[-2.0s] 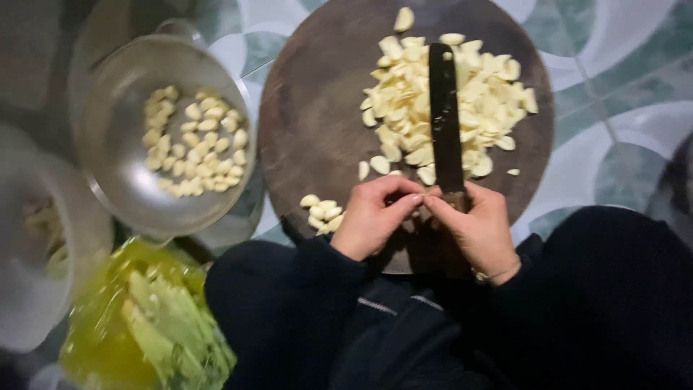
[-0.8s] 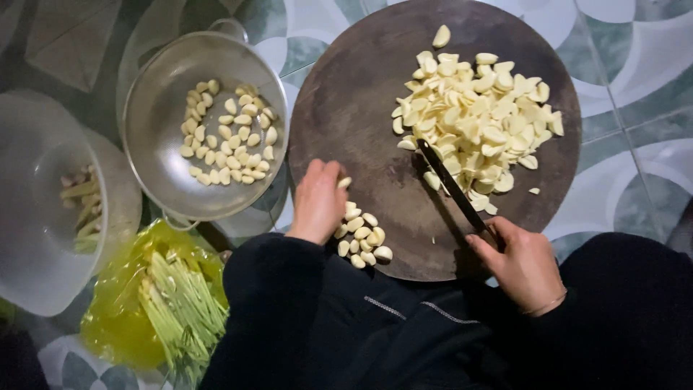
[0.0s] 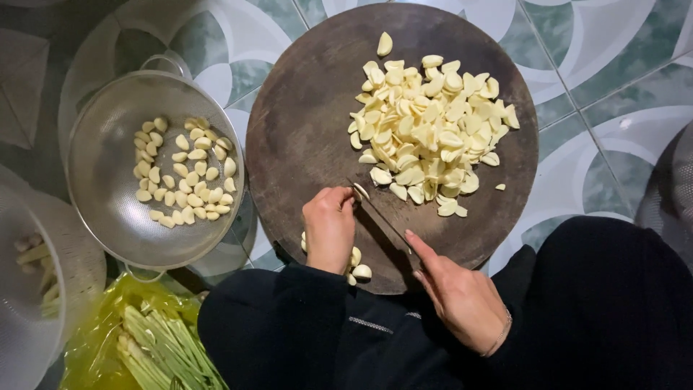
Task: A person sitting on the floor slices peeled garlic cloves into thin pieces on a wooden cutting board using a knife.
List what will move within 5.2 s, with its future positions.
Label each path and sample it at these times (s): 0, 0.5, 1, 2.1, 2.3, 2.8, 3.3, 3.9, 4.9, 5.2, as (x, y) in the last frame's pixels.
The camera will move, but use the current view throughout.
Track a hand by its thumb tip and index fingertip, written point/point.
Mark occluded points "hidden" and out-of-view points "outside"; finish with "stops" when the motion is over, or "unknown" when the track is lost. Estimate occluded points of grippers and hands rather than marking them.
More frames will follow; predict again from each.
knife with dark blade and wooden handle: (396, 234) (379, 219) (390, 228) (404, 234) (392, 232) (399, 235) (390, 230) (405, 241) (407, 159) (408, 160)
peeled garlic clove: (357, 193) (353, 193) (356, 192) (355, 192) (357, 194) (355, 193) (356, 193) (356, 194) (398, 198) (396, 202)
left hand: (346, 203)/(353, 192) (347, 202)/(350, 192) (347, 205)/(352, 192) (347, 203)/(352, 194) (346, 204)/(352, 197) (348, 202)/(352, 197) (346, 204)/(351, 196) (351, 200)/(350, 190) (391, 198)/(385, 193) (391, 196)/(387, 193)
right hand: (419, 278)/(410, 232) (400, 260)/(387, 215) (414, 278)/(401, 232) (428, 287)/(419, 240) (416, 281)/(403, 235) (424, 284)/(413, 239) (411, 279)/(400, 231) (432, 296)/(426, 247) (399, 211)/(409, 207) (401, 209)/(409, 203)

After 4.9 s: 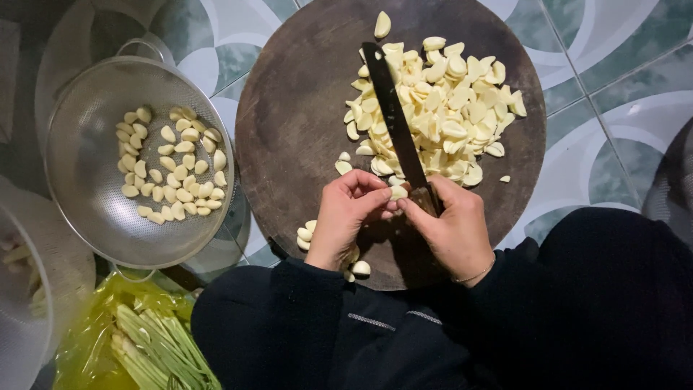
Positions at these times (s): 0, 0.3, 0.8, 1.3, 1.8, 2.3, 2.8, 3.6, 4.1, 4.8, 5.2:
knife with dark blade and wooden handle: (406, 152) (407, 153) (412, 153) (410, 156) (416, 154) (414, 156) (432, 153) (432, 157) (450, 167) stops
left hand: (390, 193)/(383, 187) (390, 191)/(385, 188) (404, 204)/(402, 185) (399, 205)/(404, 190) (401, 213)/(400, 196) (396, 207)/(394, 198) (365, 179)/(368, 165) (378, 189)/(390, 178) (380, 194)/(381, 191) (400, 168)/(391, 162) (419, 206)/(422, 205)
right hand: (398, 206)/(408, 201) (401, 204)/(408, 198) (404, 200)/(410, 197) (404, 204)/(408, 205) (402, 201)/(406, 206) (403, 208)/(409, 209) (413, 205)/(420, 205) (414, 210)/(419, 207) (434, 210)/(430, 193) (435, 213)/(432, 196) (429, 211)/(429, 197)

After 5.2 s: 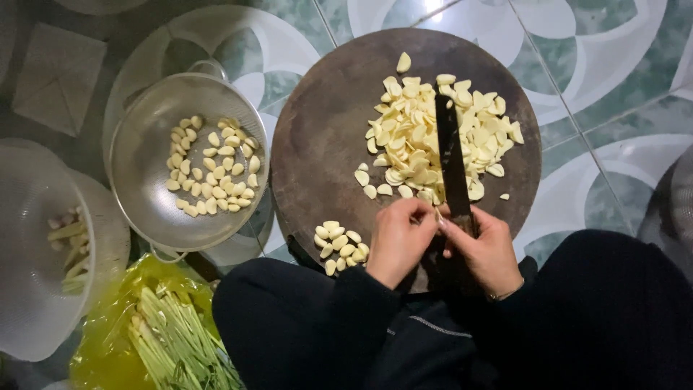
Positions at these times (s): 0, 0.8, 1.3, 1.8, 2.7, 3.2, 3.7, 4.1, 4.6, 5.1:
knife with dark blade and wooden handle: (456, 191) (430, 203) (448, 193) (449, 188) (463, 186) (462, 189) (456, 190) (456, 189) (467, 190) (466, 190)
thin garlic slice: (439, 217) (413, 237) (431, 216) (431, 221) (442, 209) (428, 211) (433, 210) hidden hidden hidden
left hand: (432, 219)/(434, 220) (407, 246)/(404, 247) (422, 222)/(418, 223) (363, 132)/(371, 125) (380, 135)/(379, 128) (420, 211)/(419, 210) (432, 219)/(430, 207) (402, 210)/(406, 205) (390, 217)/(391, 211) (413, 180)/(404, 170)
right hand: (441, 226)/(441, 214) (421, 239)/(426, 238) (435, 224)/(433, 214) (435, 218)/(432, 209) (444, 211)/(442, 204) (435, 219)/(435, 207) (432, 221)/(434, 218) (434, 218)/(433, 216) (440, 212)/(438, 213) (440, 210)/(439, 199)

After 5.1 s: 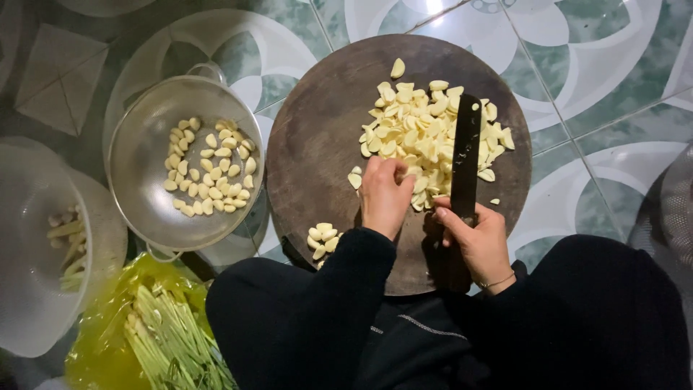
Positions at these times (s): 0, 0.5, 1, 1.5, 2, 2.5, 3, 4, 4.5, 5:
knife with dark blade and wooden handle: (463, 192) (465, 189) (462, 189) (452, 194) (464, 192) (455, 192) (429, 209) (411, 219) (399, 225) (399, 225)
peeled garlic clove: hidden hidden hidden hidden hidden hidden hidden (354, 186) (370, 189) (371, 188)
left hand: (412, 181)/(404, 172) (412, 189)/(405, 184) (428, 216)/(429, 212) (419, 220)/(421, 215) (396, 215)/(399, 212) (149, 312)/(145, 301) (174, 293)/(153, 266) (356, 194)/(354, 183) (367, 195)/(366, 187) (364, 197)/(368, 188)
right hand: (438, 211)/(437, 201) (439, 209)/(439, 198) (437, 212)/(436, 210) (429, 219)/(429, 211) (434, 213)/(437, 211) (439, 214)/(435, 204) (424, 236)/(424, 226) (424, 255)/(421, 230) (413, 260)/(408, 228) (416, 272)/(407, 228)

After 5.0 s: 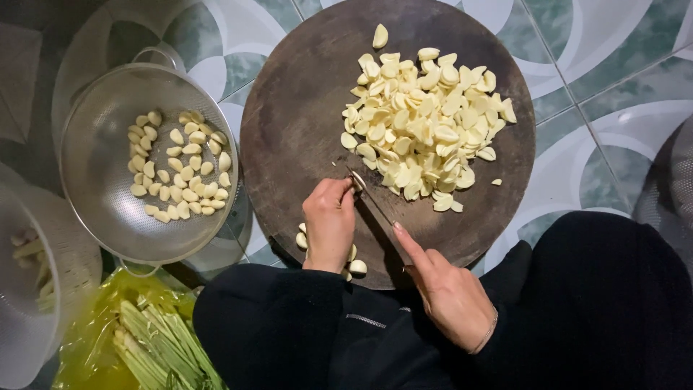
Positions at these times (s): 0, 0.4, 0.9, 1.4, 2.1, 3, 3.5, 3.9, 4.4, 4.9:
knife with dark blade and wooden handle: (390, 222) (378, 212) (377, 210) (390, 221) (395, 228) (372, 212) (429, 230) (415, 159) (422, 145) (415, 152)
peeled garlic clove: (356, 183) (353, 183) (352, 183) (357, 189) (358, 191) (359, 192) (373, 182) (381, 179) (388, 177) (388, 181)
left hand: (348, 194)/(352, 183) (347, 194)/(354, 181) (346, 195)/(352, 182) (346, 196)/(352, 183) (345, 195)/(351, 186) (345, 193)/(351, 188) (372, 188)/(365, 184) (377, 189)/(376, 174) (384, 188)/(384, 173) (385, 189)/(384, 178)
right hand: (412, 274)/(399, 226) (401, 262)/(390, 215) (398, 258)/(387, 212) (416, 272)/(401, 225) (423, 281)/(406, 230) (391, 259)/(377, 212) (442, 274)/(448, 219) (395, 202)/(401, 202) (397, 180)/(401, 177) (398, 189)/(403, 181)

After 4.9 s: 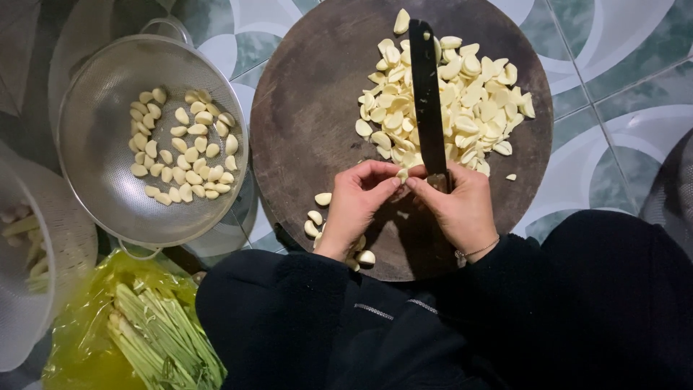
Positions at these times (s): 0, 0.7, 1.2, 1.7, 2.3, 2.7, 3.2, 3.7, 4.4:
knife with dark blade and wooden handle: (432, 146) (429, 151) (470, 140) (432, 171) (434, 218) (409, 222) (403, 218) (400, 215) (392, 214)
peeled garlic clove: (323, 199) (323, 199) (323, 199) (323, 199) (323, 199) (323, 199) (360, 170) (361, 175) (358, 177)
left hand: (399, 183)/(399, 171) (403, 186)/(401, 177) (398, 177)/(393, 152) (401, 206)/(403, 196) (133, 317)/(128, 310) (285, 210)/(288, 202) (362, 180)/(356, 174) (352, 185)/(357, 172) (350, 187)/(355, 174)
right hand: (412, 184)/(418, 175) (417, 181)/(419, 180) (436, 171)/(438, 171) (403, 207)/(405, 204) (434, 244)/(460, 255) (429, 252)/(429, 231) (427, 261)/(416, 224) (416, 255)/(416, 208) (415, 264)/(405, 219)

